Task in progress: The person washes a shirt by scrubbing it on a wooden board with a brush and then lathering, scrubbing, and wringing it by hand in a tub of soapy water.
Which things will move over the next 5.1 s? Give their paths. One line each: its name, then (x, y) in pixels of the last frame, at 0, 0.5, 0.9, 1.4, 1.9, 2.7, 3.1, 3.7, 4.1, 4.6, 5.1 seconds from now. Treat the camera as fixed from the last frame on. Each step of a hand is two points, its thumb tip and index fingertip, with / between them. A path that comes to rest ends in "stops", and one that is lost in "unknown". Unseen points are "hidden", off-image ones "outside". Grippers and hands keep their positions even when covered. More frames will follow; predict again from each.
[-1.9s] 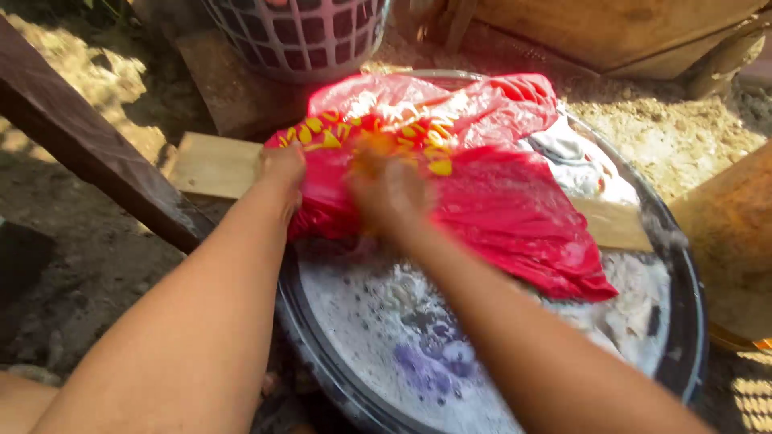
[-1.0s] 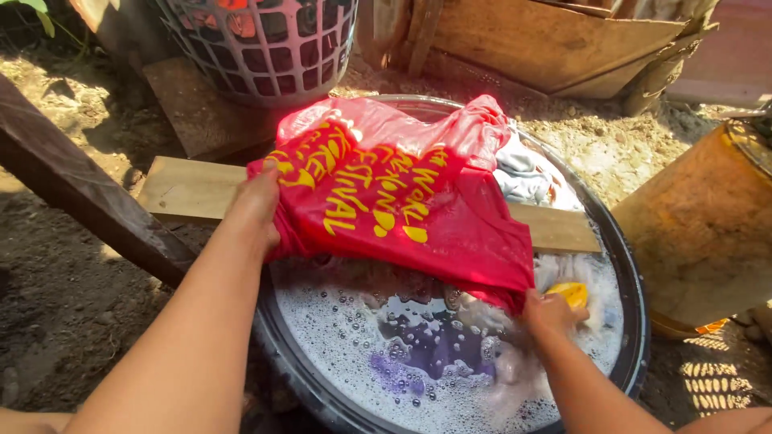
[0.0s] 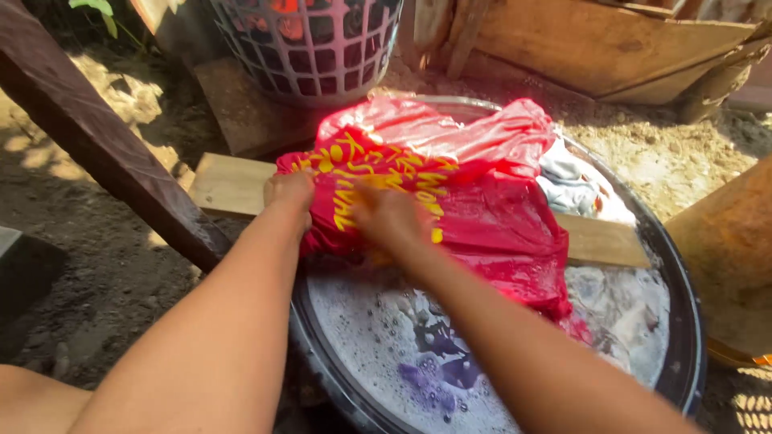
red shirt with yellow lettering: (434, 199) (422, 197) (418, 198) (431, 191) (437, 190) (427, 194) (430, 205) (413, 205) (440, 208) (433, 210) (418, 214)
yellow scrub brush: (376, 205) (596, 213) (581, 314) (384, 191) (412, 203) (625, 208) (618, 304) (497, 206) (380, 188) (613, 219) (585, 243)
left hand: (290, 166)/(283, 181) (309, 164)/(299, 181) (309, 158)/(299, 171) (311, 151)/(292, 164) (313, 152)/(299, 167) (318, 147)/(292, 162) (324, 178)/(319, 176) (310, 169)/(292, 166) (316, 154)/(300, 167) (346, 143)/(344, 147) (360, 194)/(333, 185)
right hand: (380, 201)/(388, 186) (543, 231)/(576, 227) (553, 304)/(553, 318) (403, 205)/(410, 194) (401, 215)/(407, 193) (543, 219)/(553, 219) (587, 292)/(594, 303) (478, 206)/(476, 213) (384, 202)/(394, 183) (563, 227)/(580, 232) (537, 263)/(541, 258)

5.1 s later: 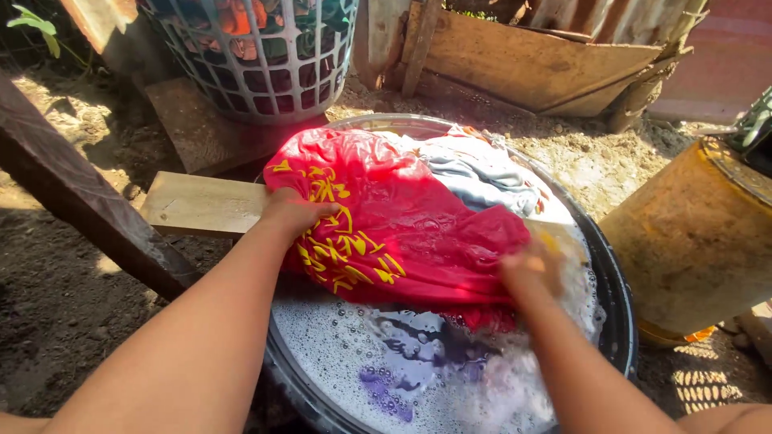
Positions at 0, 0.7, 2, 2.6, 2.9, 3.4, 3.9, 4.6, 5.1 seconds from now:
red shirt with yellow lettering: (392, 227) (421, 229) (374, 234) (451, 314) (453, 175) (464, 233) (470, 250) (492, 229) (473, 224)
yellow scrub brush: (545, 247) (372, 207) (660, 232) stops
left hand: (335, 210)/(310, 202) (329, 204)/(299, 208) (434, 181)/(450, 185) (411, 190)/(468, 197) (408, 54)/(450, 72) (440, 179)/(447, 180) (406, 151)/(428, 150) (474, 173)/(482, 175) (440, 148)/(448, 172)
right hand: (504, 268)/(508, 263) (400, 207)/(406, 204) (430, 139)/(457, 136) (503, 190)/(531, 185) (477, 188)/(476, 177) (447, 127)/(458, 137) (490, 148)/(484, 150) (481, 118)/(478, 110) (496, 186)/(517, 174)

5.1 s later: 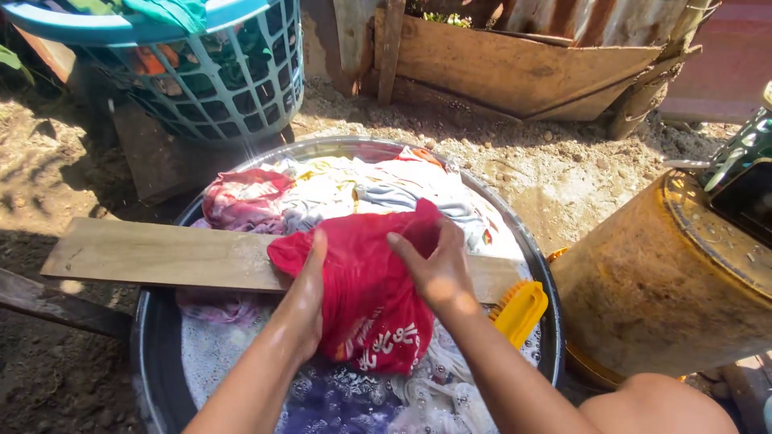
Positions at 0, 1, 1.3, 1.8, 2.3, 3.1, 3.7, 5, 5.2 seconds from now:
red shirt with yellow lettering: (364, 287) (366, 302) (372, 319) (410, 297) (385, 301) (401, 322) (381, 325) (333, 303) (327, 319)
left hand: (303, 221)/(342, 230) (323, 216)/(339, 246) (288, 210)/(331, 217) (342, 259)/(355, 269) (270, 223)/(341, 236) (381, 245)/(389, 249) (396, 254)/(379, 241) (346, 344)/(365, 319) (343, 249)/(343, 258)
right hand: (398, 242)/(436, 221) (417, 242)/(427, 234) (355, 258)/(368, 230) (310, 246)/(327, 243) (424, 206)/(433, 201) (372, 190)/(380, 197) (445, 141)/(409, 154) (302, 151)/(323, 136) (273, 200)/(318, 172)

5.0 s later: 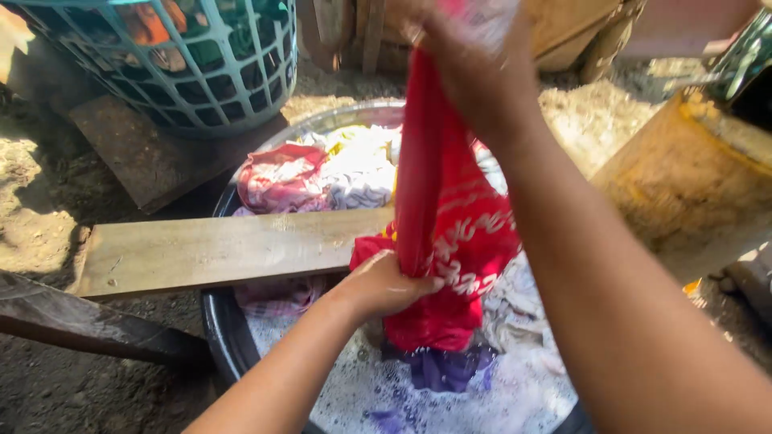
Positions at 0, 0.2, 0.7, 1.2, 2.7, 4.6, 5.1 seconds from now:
red shirt with yellow lettering: (440, 223) (419, 251) (346, 230) (393, 285) (369, 271) (403, 297) (389, 274)
left hand: (451, 269)/(451, 247) (439, 163)/(416, 186) (370, 184)/(380, 203) (410, 243)/(381, 254) (377, 360)/(374, 350) (401, 201)/(407, 211) (360, 183)/(328, 202)
right hand: (408, 32)/(418, 19) (405, 85)/(428, 58) (411, 188)/(412, 162) (441, 232)/(459, 228) (416, 361)/(427, 336) outside (367, 228)/(371, 199)

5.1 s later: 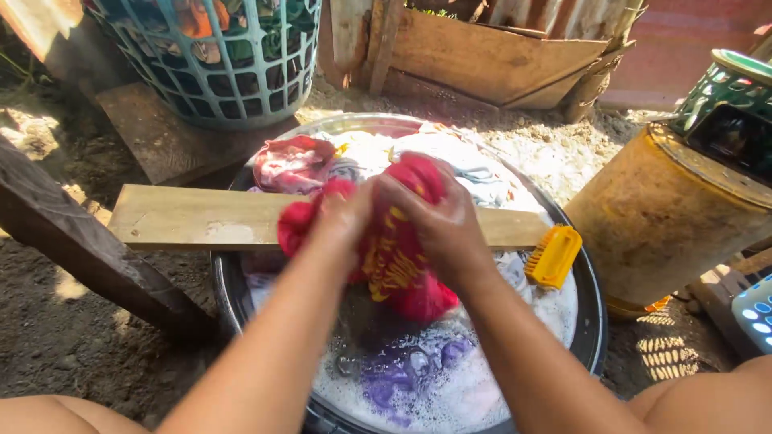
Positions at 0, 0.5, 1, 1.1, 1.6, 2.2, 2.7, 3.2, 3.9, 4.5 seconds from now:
red shirt with yellow lettering: (392, 247) (404, 278) (386, 275) (382, 230) (343, 273) (396, 311) (396, 279) (389, 260) (394, 261) (394, 276)
left hand: (374, 176)/(342, 195) (390, 188)/(388, 213) (376, 182)/(397, 197) (332, 85)/(379, 107) (381, 207)/(389, 230) (406, 233)/(414, 252) (411, 226)/(405, 232) (388, 192)/(382, 215) (395, 197)/(388, 213) (411, 262)/(409, 268)
right hand: (388, 188)/(391, 173) (420, 152)/(418, 177) (406, 197)/(422, 192) (409, 225)/(429, 214) (380, 166)/(383, 186) (443, 210)/(442, 218) (445, 222)/(444, 232) (413, 200)/(415, 203) (413, 213)/(417, 213) (424, 212)/(420, 223)

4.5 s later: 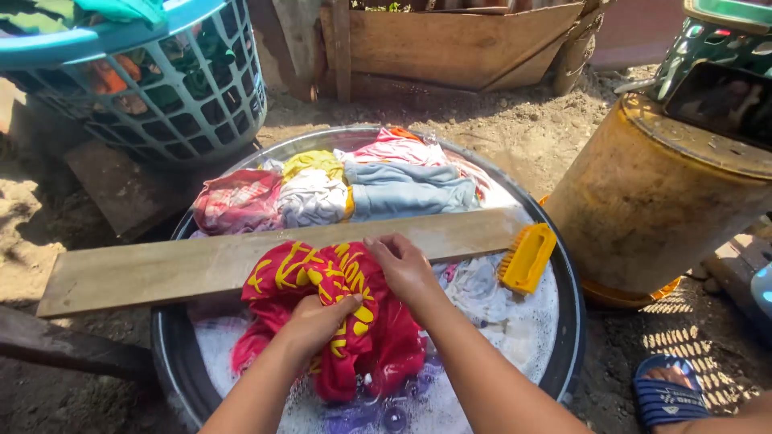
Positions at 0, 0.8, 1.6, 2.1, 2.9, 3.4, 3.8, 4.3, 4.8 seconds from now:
red shirt with yellow lettering: (344, 316) (310, 346) (307, 309) (349, 336) (317, 355) (345, 353) (370, 340) (293, 318) (357, 376)
left hand: (359, 299)/(363, 303) (324, 263)/(357, 258) (161, 192)/(247, 189) (312, 229)/(351, 238) (321, 315)/(340, 316) (328, 242)/(347, 240) (346, 251)/(350, 269) (132, 136)/(198, 139) (315, 249)/(337, 242)
right hand: (369, 242)/(372, 250) (221, 191)/(248, 208) (368, 259)/(386, 224) (400, 188)/(398, 181) (352, 261)/(326, 271) (264, 232)/(264, 232) (375, 221)/(386, 207) (345, 292)/(341, 278) (265, 192)/(274, 209)

